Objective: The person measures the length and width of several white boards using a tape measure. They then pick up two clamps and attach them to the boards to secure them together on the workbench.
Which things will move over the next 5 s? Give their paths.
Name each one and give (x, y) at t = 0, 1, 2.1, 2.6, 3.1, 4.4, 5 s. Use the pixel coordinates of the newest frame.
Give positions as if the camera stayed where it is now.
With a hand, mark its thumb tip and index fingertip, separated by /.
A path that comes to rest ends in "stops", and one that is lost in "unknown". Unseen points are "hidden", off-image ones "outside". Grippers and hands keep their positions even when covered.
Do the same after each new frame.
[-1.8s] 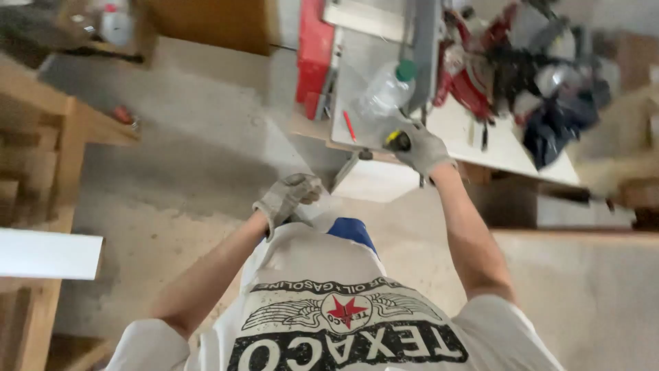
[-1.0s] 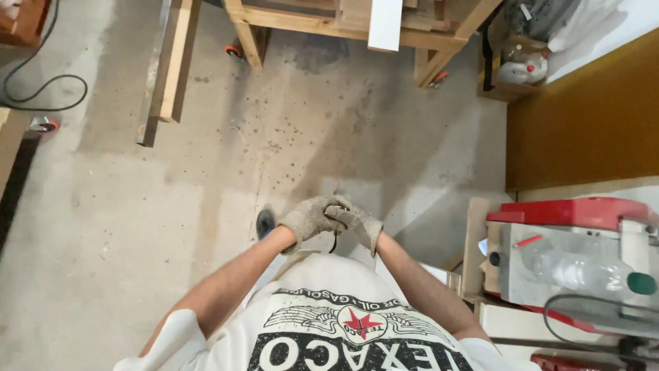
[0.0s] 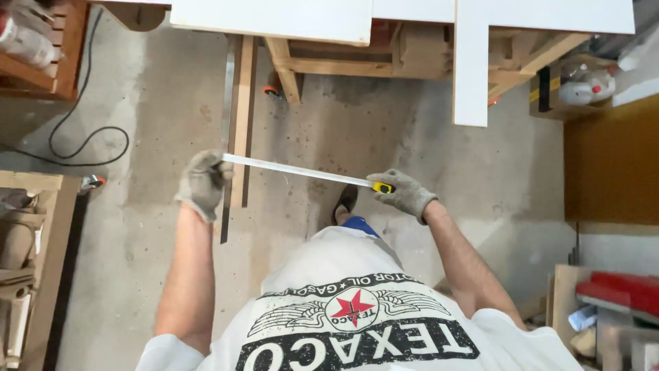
yellow and black tape measure: (382, 188) (379, 39) (392, 18) (390, 23) (388, 40) (384, 62) (386, 55)
left hand: (218, 156)/(216, 155) (184, 21)/(182, 23) (178, 26)/(188, 23) (176, 21)/(181, 16) (173, 53)/(170, 45) (163, 74)/(166, 70) (169, 44)/(171, 38)
right hand: (374, 198)/(372, 178) (372, 49)/(369, 37) (381, 11)/(380, 13) (385, 10)/(378, 10) (384, 20)/(376, 21) (378, 37)/(373, 39) (379, 39)/(375, 41)

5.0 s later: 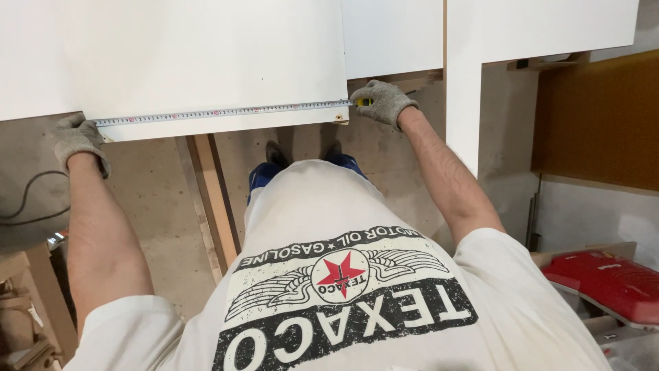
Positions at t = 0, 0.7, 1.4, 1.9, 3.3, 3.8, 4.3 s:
yellow and black tape measure: (364, 102) (351, 112) (388, 188) (400, 296) outside outside (480, 332)
left hand: (86, 122)/(84, 110) (227, 109)/(222, 97) (381, 185)/(380, 174) (395, 290)/(401, 278) (375, 340)/(371, 330) outside outside
right hand: (358, 108)/(352, 103) (344, 123)/(336, 107) (376, 193)/(383, 168) (393, 299)/(412, 283) outside outside (488, 347)/(486, 336)

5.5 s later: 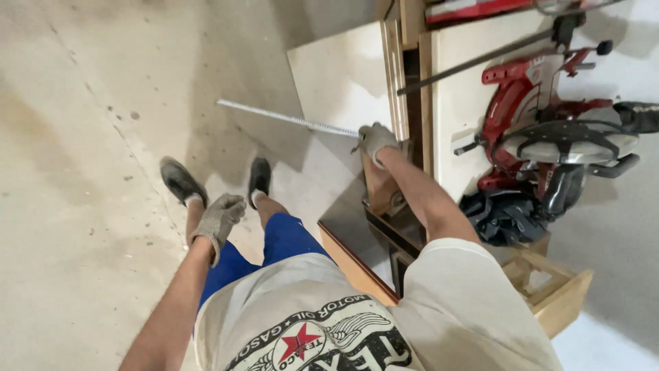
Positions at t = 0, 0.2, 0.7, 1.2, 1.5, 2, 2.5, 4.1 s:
yellow and black tape measure: (361, 135) (330, 157) (165, 104) outside outside hidden hidden hidden
left hand: (244, 201)/(242, 197) (196, 191)/(194, 186) outside unknown
right hand: (362, 141)/(359, 134) (324, 161)/(325, 148) (169, 114)/(165, 83) outside outside unknown

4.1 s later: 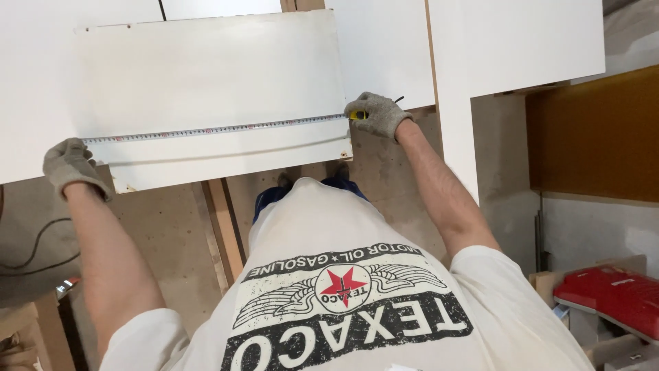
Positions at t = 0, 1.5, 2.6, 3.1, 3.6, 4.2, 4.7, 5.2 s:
yellow and black tape measure: (358, 115) (344, 116) (168, 108) (232, 135) (277, 139) (295, 153) (373, 186) (385, 206)
off-white rectangular board: (216, 98) (222, 101) (15, 92) (37, 96) (33, 94) (78, 94) stops
left hand: (78, 145)/(81, 141) (225, 145)/(229, 164) (13, 152)/(45, 167) (38, 158)/(63, 179) (73, 166)/(74, 172) (308, 155)/(303, 148) (385, 181)/(368, 166) (385, 198)/(370, 185)
right hand: (357, 123)/(346, 117) (340, 113)/(344, 117) (149, 108)/(171, 111) (224, 137)/(238, 139) (268, 144)/(270, 142) (290, 171)/(292, 144) (363, 197)/(364, 163) (381, 219)/(379, 193)

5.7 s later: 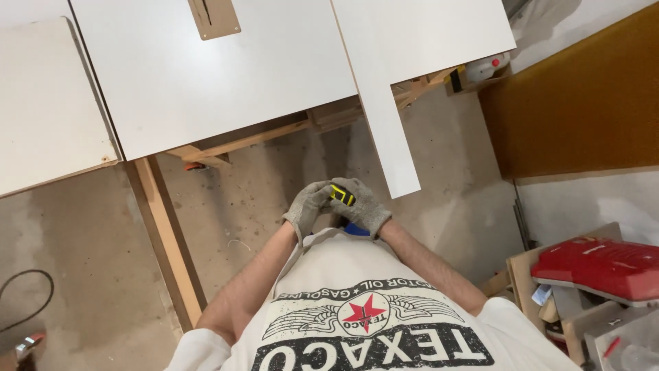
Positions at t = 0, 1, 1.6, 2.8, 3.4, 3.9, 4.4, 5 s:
yellow and black tape measure: (342, 195) (506, 123) (413, 79) (405, 57) (441, 42) stops
long white strip (saw fence): (375, 95) (375, 95) (375, 95) (375, 95) (382, 76) (400, 75) (409, 70) (414, 70)
left hand: (336, 186)/(338, 183) (279, 224)/(274, 230) (279, 106)/(283, 106) (337, 110)/(342, 121) (394, 101)/(385, 130) (411, 92)/(400, 122) (420, 86)/(407, 118) (426, 83)/(410, 116)
right hand: (326, 204)/(329, 179) (487, 138)/(472, 134) (414, 90)/(401, 79) (408, 65)/(395, 58) (443, 52)/(430, 43) stops

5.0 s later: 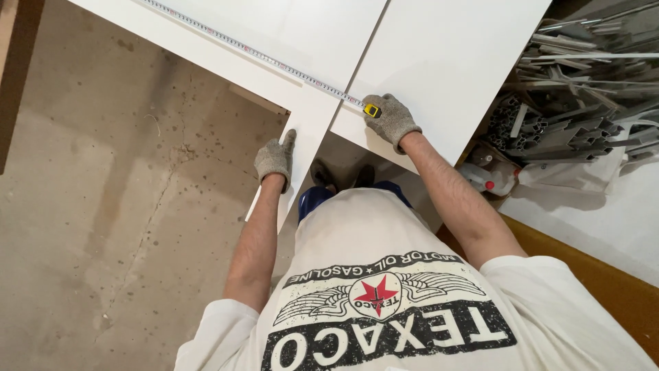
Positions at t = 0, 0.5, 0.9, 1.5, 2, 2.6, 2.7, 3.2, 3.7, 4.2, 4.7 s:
yellow and black tape measure: (372, 110) (371, 110) (370, 109) (375, 115) (393, 132) (392, 133) (394, 132) (395, 134) stops
long white strip (saw fence): (314, 108) (330, 113) (338, 118) (340, 122) (338, 125) (342, 125) (343, 125) (339, 129) (336, 129) stops
left hand: (297, 129)/(279, 146) (306, 138)/(288, 153) (312, 144)/(295, 159) (314, 144)/(296, 158) (334, 123)/(313, 125) (339, 125)/(316, 127) (339, 125)/(317, 126) (339, 126)/(318, 129) (337, 125)/(321, 132) stops
right hand: (363, 120)/(363, 100) (362, 122)/(362, 100) (361, 121)/(361, 102) (367, 126)/(367, 107) (387, 140)/(386, 122) stops

